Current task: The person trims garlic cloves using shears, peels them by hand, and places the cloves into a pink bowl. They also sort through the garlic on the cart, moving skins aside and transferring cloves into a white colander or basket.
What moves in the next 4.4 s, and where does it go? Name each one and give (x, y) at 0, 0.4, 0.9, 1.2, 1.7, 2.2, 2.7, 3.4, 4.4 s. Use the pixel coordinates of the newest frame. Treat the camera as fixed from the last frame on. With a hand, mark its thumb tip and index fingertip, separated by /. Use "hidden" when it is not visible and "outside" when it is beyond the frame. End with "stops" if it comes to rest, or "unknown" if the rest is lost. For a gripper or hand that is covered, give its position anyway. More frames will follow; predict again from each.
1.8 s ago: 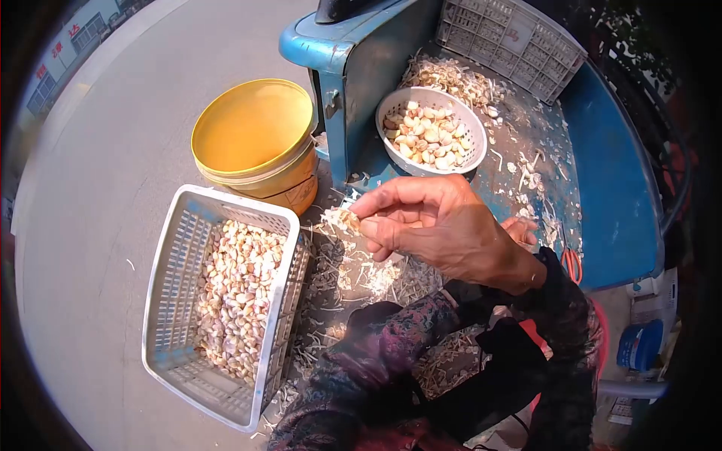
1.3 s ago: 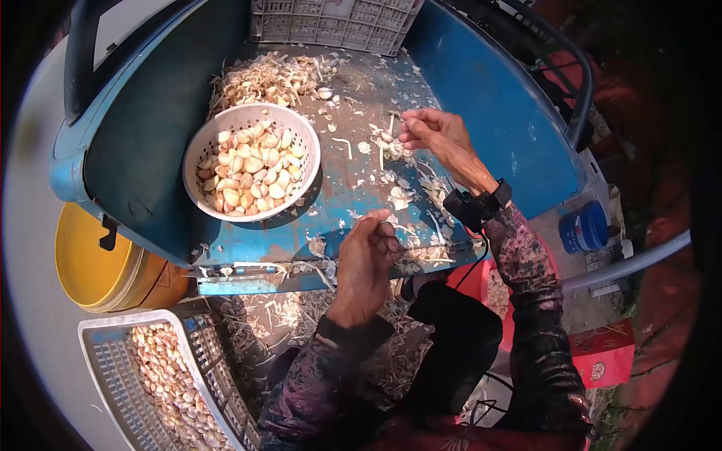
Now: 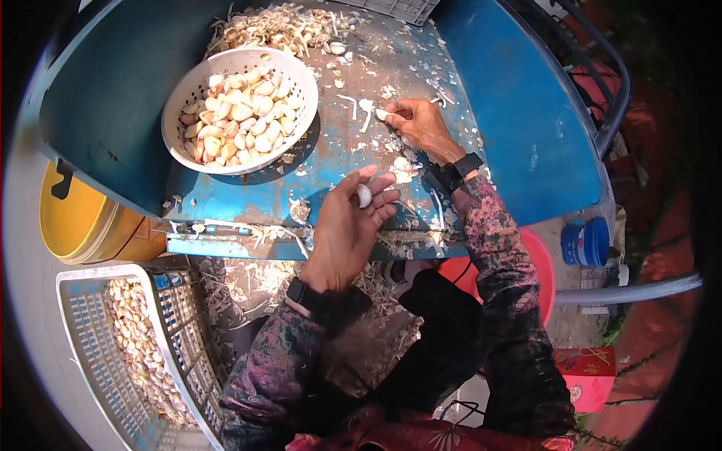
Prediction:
red-handled shears: (486, 207) (486, 207) (483, 208) (481, 208) (479, 209) (465, 249) (430, 263) (459, 267) (468, 233)
handful of garlic cloves: (363, 195) (388, 196) (378, 188) (372, 204) (392, 223) (400, 212) (396, 198) (420, 207) (436, 224)
garlic clove: (381, 114) (405, 186) hidden hidden hidden hidden hidden hidden hidden
left hand: (362, 172)/(379, 171) (407, 183)/(406, 194) (368, 169)/(378, 184) (367, 172)/(381, 182) (391, 195)/(403, 208) (401, 191)/(407, 198) (399, 185)/(402, 197) (417, 197)/(420, 210) (436, 209)/(439, 216)
right hand: (390, 121)/(389, 115) (408, 202)/(402, 201) (406, 143)/(411, 139) (432, 153)/(428, 149) (480, 191)/(486, 182) (448, 242)/(454, 209) (411, 264)/(428, 230) (451, 246)/(423, 241) (453, 225)/(447, 200)

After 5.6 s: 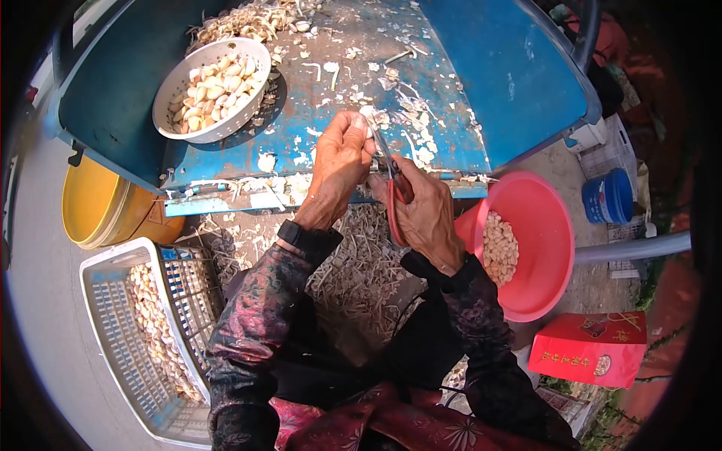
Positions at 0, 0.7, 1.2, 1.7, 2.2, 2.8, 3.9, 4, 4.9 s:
red-handled shears: (393, 184) (439, 159) (461, 136) stops
handful of garlic cloves: (368, 133) (334, 138) (332, 166) (316, 169) (320, 156) (280, 156) (311, 149) (329, 144) hidden
pile of garlic skins and cloves: (250, 23) (250, 23) (250, 23) (231, 29) (245, 30) (322, 74) stops
left hand: (364, 120)/(370, 130) (326, 112)/(337, 128) (334, 145)/(335, 146) (316, 149)/(320, 145) (320, 143)/(324, 139) (277, 128)/(278, 128) (310, 119)/(321, 115) (326, 124)/(340, 121) (375, 146)/(369, 174)
right hand: (373, 186)/(389, 163) (425, 146)/(438, 138) (448, 104)/(457, 87) (213, 33)/(223, 11) (235, 44)/(241, 24) (364, 122)/(364, 78) (372, 80)/(379, 80) (365, 89)/(370, 85) (371, 79)/(373, 62)

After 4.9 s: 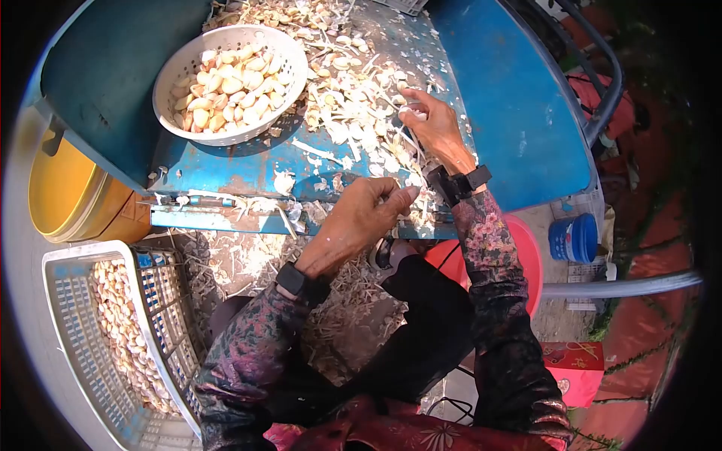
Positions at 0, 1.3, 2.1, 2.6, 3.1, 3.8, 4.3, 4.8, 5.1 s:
garlic clove: hidden (401, 104) (490, 207) hidden hidden hidden hidden hidden hidden
dry garlic stalk scrap: hidden hidden hidden hidden hidden (465, 149) (481, 243) hidden hidden
left hand: (417, 194)/(401, 218) (391, 170)/(399, 187) (402, 178)/(408, 196) (401, 168)/(404, 184) (410, 178)/(411, 194) (415, 177)/(417, 195) (429, 253)/(411, 253) (431, 214)/(421, 228) (428, 206)/(423, 219)
right hand: (402, 111)/(405, 93) (390, 109)/(395, 111) (490, 215)/(489, 211) (439, 159)/(439, 147) (480, 148)/(471, 152) (465, 166)/(457, 162) (494, 246)/(493, 243) (436, 123)/(439, 117) (439, 126)/(444, 123)

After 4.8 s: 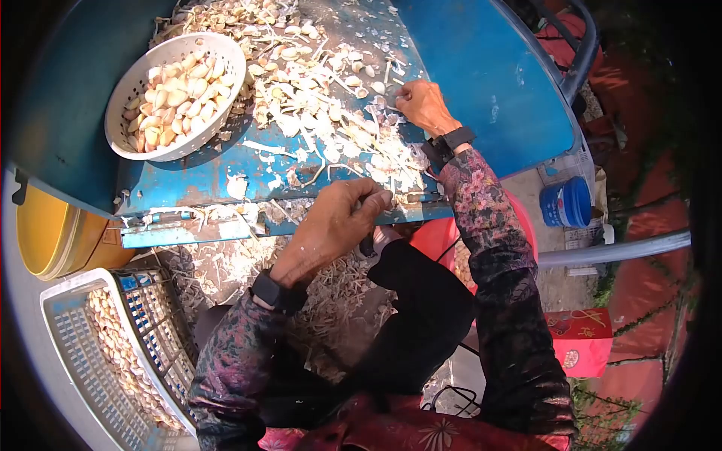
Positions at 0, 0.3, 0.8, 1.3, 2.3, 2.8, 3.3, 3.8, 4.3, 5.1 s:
handful of garlic cloves: hidden hidden hidden hidden hidden hidden (313, 191) (306, 186) (343, 196) (374, 221)
garlic clove: hidden (404, 100) (375, 178) (359, 171) (375, 185) (404, 158) hidden hidden hidden hidden
garlic clove: hidden hidden hidden hidden hidden hidden hidden (372, 128) (366, 167) (388, 203)
left hand: (391, 197)/(384, 214) (387, 189)/(386, 203) (380, 178)/(382, 194) (365, 174)/(359, 178) (368, 188)/(384, 193) (380, 190)/(375, 206) (316, 156)/(324, 154) (313, 151)/(322, 142) (345, 162)/(357, 168) (379, 194)/(395, 208)
right hand: (397, 99)/(401, 92) (401, 102)/(407, 98) (384, 163)/(375, 157) (371, 184)/(364, 168) (386, 193)/(385, 178) (420, 162)/(403, 155) (469, 193)/(470, 185) (378, 130)/(376, 120) (372, 167)/(366, 159) (395, 130)/(396, 118)

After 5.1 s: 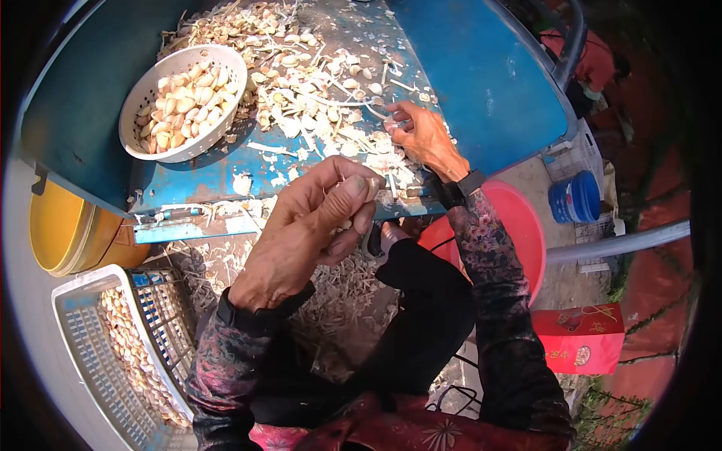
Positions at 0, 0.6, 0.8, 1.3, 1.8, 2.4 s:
handful of garlic cloves: (359, 203) hidden hidden hidden (324, 187) (316, 177)
garlic clove: hidden hidden hidden hidden (351, 116) (324, 158)
left hand: (361, 177)/(379, 191) outside outside unknown
right hand: (391, 127)/(392, 116) (396, 127)/(396, 123) (409, 127)/(410, 126) (412, 142)/(405, 140) (365, 125)/(359, 114) (350, 124)/(346, 121)

